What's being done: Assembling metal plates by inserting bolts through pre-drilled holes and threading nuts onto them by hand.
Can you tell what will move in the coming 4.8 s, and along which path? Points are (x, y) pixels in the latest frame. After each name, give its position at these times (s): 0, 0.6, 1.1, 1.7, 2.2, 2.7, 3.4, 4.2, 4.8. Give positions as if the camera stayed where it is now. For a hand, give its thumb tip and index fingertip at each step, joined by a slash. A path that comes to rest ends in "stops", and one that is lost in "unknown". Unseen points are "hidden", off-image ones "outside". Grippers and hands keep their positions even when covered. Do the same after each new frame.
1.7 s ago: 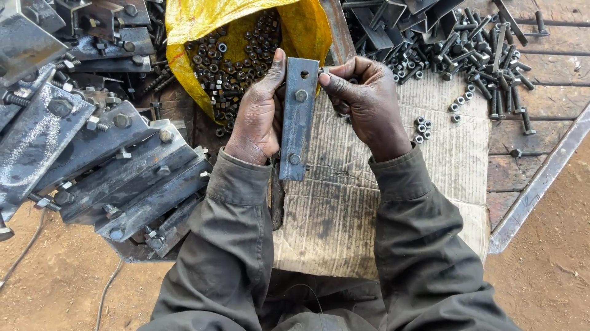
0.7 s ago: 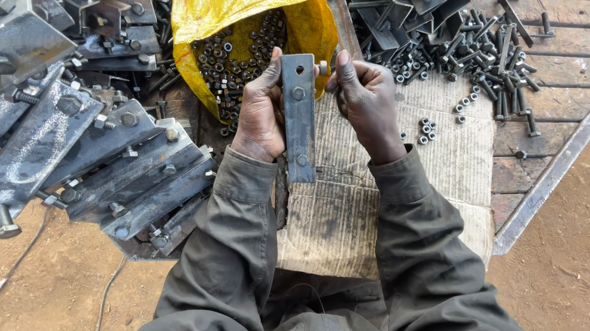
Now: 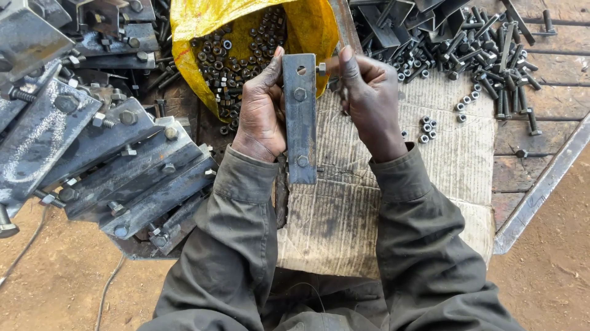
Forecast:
gray steel angle bracket with bolts: (301, 118) (300, 118) (297, 116) (298, 117) (284, 109) (280, 109) (285, 111) (289, 111) (290, 111)
steel hex nut: (322, 68) (321, 71) (313, 69) (315, 71) (296, 60) (285, 46) (296, 49) (291, 46) (288, 46)
steel hex nut: hidden hidden hidden hidden hidden (316, 80) (323, 85) (326, 78) (332, 78)
left hand: (278, 49)/(304, 60) (279, 51)/(301, 66) (273, 49)/(297, 63) (280, 50)/(309, 63) (287, 52)/(285, 61) (280, 58)/(289, 57) (293, 66)/(303, 65) (286, 68)/(296, 62) (286, 71)/(296, 62)
right hand: (342, 53)/(327, 69) (336, 58)/(321, 63) (326, 65)/(312, 75) (331, 61)/(312, 67) (340, 77)/(333, 64) (316, 80)/(313, 77) (326, 61)/(322, 84) (321, 73)/(322, 81) (328, 62)/(332, 89)

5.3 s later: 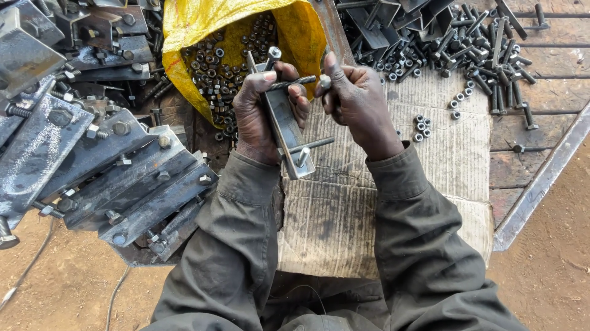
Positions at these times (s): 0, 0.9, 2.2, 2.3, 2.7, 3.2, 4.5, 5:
gray steel angle bracket with bolts: (281, 118) (280, 114) (277, 116) (276, 115) (274, 114) (277, 107) (279, 61) (270, 60)
steel hex nut: (324, 82) hidden (308, 78) (308, 78) (302, 78) hidden hidden hidden
left hand: (272, 77)/(280, 67) (273, 80)/(278, 69) (267, 79)/(275, 68) (268, 78)/(276, 68) (266, 78)/(273, 68) (275, 58)/(280, 68) (284, 62)/(285, 57) (251, 58)/(254, 49)
right hand: (327, 60)/(313, 87) (322, 73)/(311, 58) (324, 62)/(310, 78) (322, 62)/(313, 91) (317, 66)/(309, 91) (288, 113)/(289, 118) (311, 102)/(316, 98) (346, 111)/(361, 99)

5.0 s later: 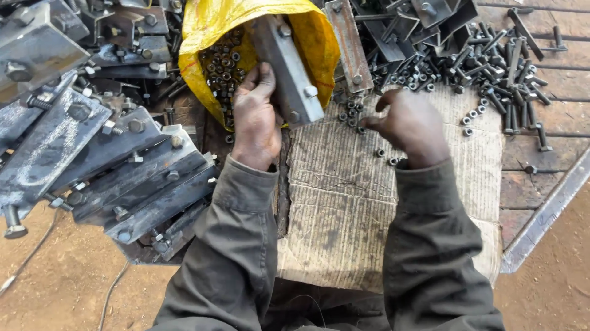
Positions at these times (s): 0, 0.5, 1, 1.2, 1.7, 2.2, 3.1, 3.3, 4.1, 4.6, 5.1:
gray steel angle bracket with bolts: (286, 70) (291, 82) (271, 83) (272, 83) (267, 86) (262, 86) (264, 81) (277, 73) (254, 79) (257, 76) (257, 75)
steel hex nut: hidden hidden (292, 61) (295, 60) (292, 49) (284, 48) hidden hidden hidden hidden hidden
steel hex nut: hidden (341, 118) (331, 103) (318, 108) (317, 107) (309, 103) hidden hidden hidden hidden hidden
left hand: (267, 67)/(270, 58) (316, 82)/(313, 75) (289, 91)/(284, 73) (279, 81)/(285, 70) (276, 89)/(283, 68) (274, 92)/(277, 70) (285, 72)/(277, 80) (291, 75)/(287, 81) (269, 64)/(267, 72) (273, 65)/(271, 73) (280, 65)/(271, 79)
right hand: (357, 124)/(373, 114) (343, 124)/(342, 116) (320, 109)/(330, 103) (313, 113)/(321, 108) (317, 93)/(312, 111) (333, 77)/(313, 104) (341, 101)/(335, 87) (344, 93)/(332, 82) (297, 126)/(304, 114) (298, 119)/(302, 107) (297, 110)/(302, 129)

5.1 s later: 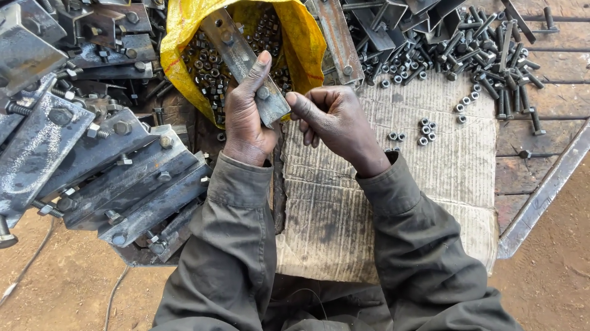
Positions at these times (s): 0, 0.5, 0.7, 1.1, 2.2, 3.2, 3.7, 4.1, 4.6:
gray steel angle bracket with bolts: (244, 67) (238, 67) (243, 68) (246, 68) (244, 70) (249, 69) (249, 71) (269, 80) outside
steel hex nut: (293, 101) (289, 102) (291, 103) (292, 106) (290, 103) (293, 103) (294, 104) (302, 110) hidden
left hand: (267, 56)/(259, 71) (259, 55)/(255, 63) (264, 56)/(259, 64) (267, 57)/(258, 72) (263, 56)/(261, 57) (270, 58)/(266, 67) (269, 59)/(262, 70) (299, 88)/(282, 74) outside
right hand: (286, 101)/(293, 120) (287, 105)/(280, 102) (288, 108)/(282, 106) (289, 107)/(295, 123) (297, 93)/(303, 107) (296, 97)/(300, 88) (293, 105)/(301, 87) (322, 72)/(320, 79) (317, 81)/(317, 90)

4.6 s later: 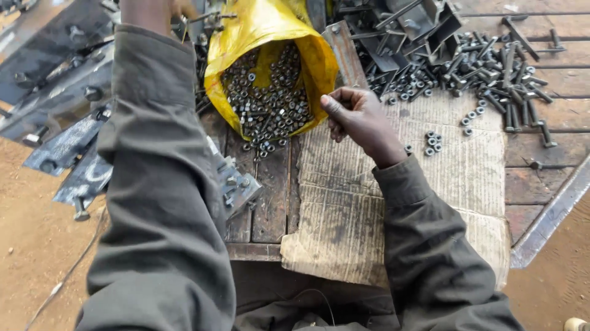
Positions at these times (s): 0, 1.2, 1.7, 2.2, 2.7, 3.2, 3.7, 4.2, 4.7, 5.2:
gray steel angle bracket with bolts: (192, 18) (254, 20) stops
rusty steel angle bracket with bolts: (346, 59) (354, 51) (317, 93) (319, 107) (325, 117) (329, 120) stops
handful of hex nuts: hidden hidden hidden (410, 81) (373, 101) hidden hidden hidden (378, 90) hidden
left hand: (308, 15)/(303, 13) (346, 43)/(346, 42) (309, 58)/(311, 61) (319, 62)/(328, 60) (308, 59)/(340, 70) (316, 65)/(347, 69) stops
right hand: (322, 99)/(324, 107) (363, 123)/(363, 112) (350, 143)/(347, 133) (406, 70)/(400, 61) (367, 74)/(353, 76) (349, 80)/(352, 72) (344, 79)/(346, 68) (345, 78)/(347, 73) (346, 79)/(350, 68) (348, 77)/(352, 67)

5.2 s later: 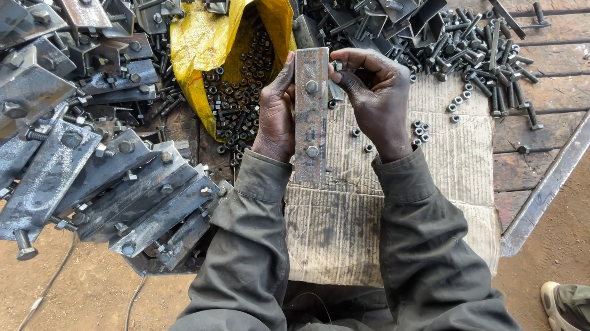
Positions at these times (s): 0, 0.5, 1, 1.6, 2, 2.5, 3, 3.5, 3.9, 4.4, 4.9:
rusty steel angle bracket with bolts: (311, 115) (309, 113) (303, 112) (304, 112) (318, 121) (306, 117) (302, 112) (307, 116) (302, 114) (299, 107) (289, 108)
steel hex nut: (336, 65) (331, 66) (324, 67) (325, 69) (327, 72) (329, 75) (328, 74) (327, 73) (322, 72) (312, 67) (308, 63)
left hand: (291, 57)/(326, 60) (288, 58)/(315, 58) (282, 56)/(309, 59) (287, 56)/(313, 60) (301, 60)/(319, 64) (291, 59)/(313, 63) (285, 57)/(308, 64) (288, 56)/(318, 64) (286, 56)/(310, 63) (275, 51)/(302, 66) (288, 62)/(296, 71)
right hand: (328, 69)/(332, 57) (359, 51)/(341, 58) (339, 60)/(326, 67) (330, 63)/(322, 67) (341, 63)/(341, 100) (341, 58)/(331, 81) (319, 70)/(320, 79) (330, 66)/(325, 89) (333, 65)/(323, 81) (357, 77)/(352, 61) (331, 77)/(319, 68)

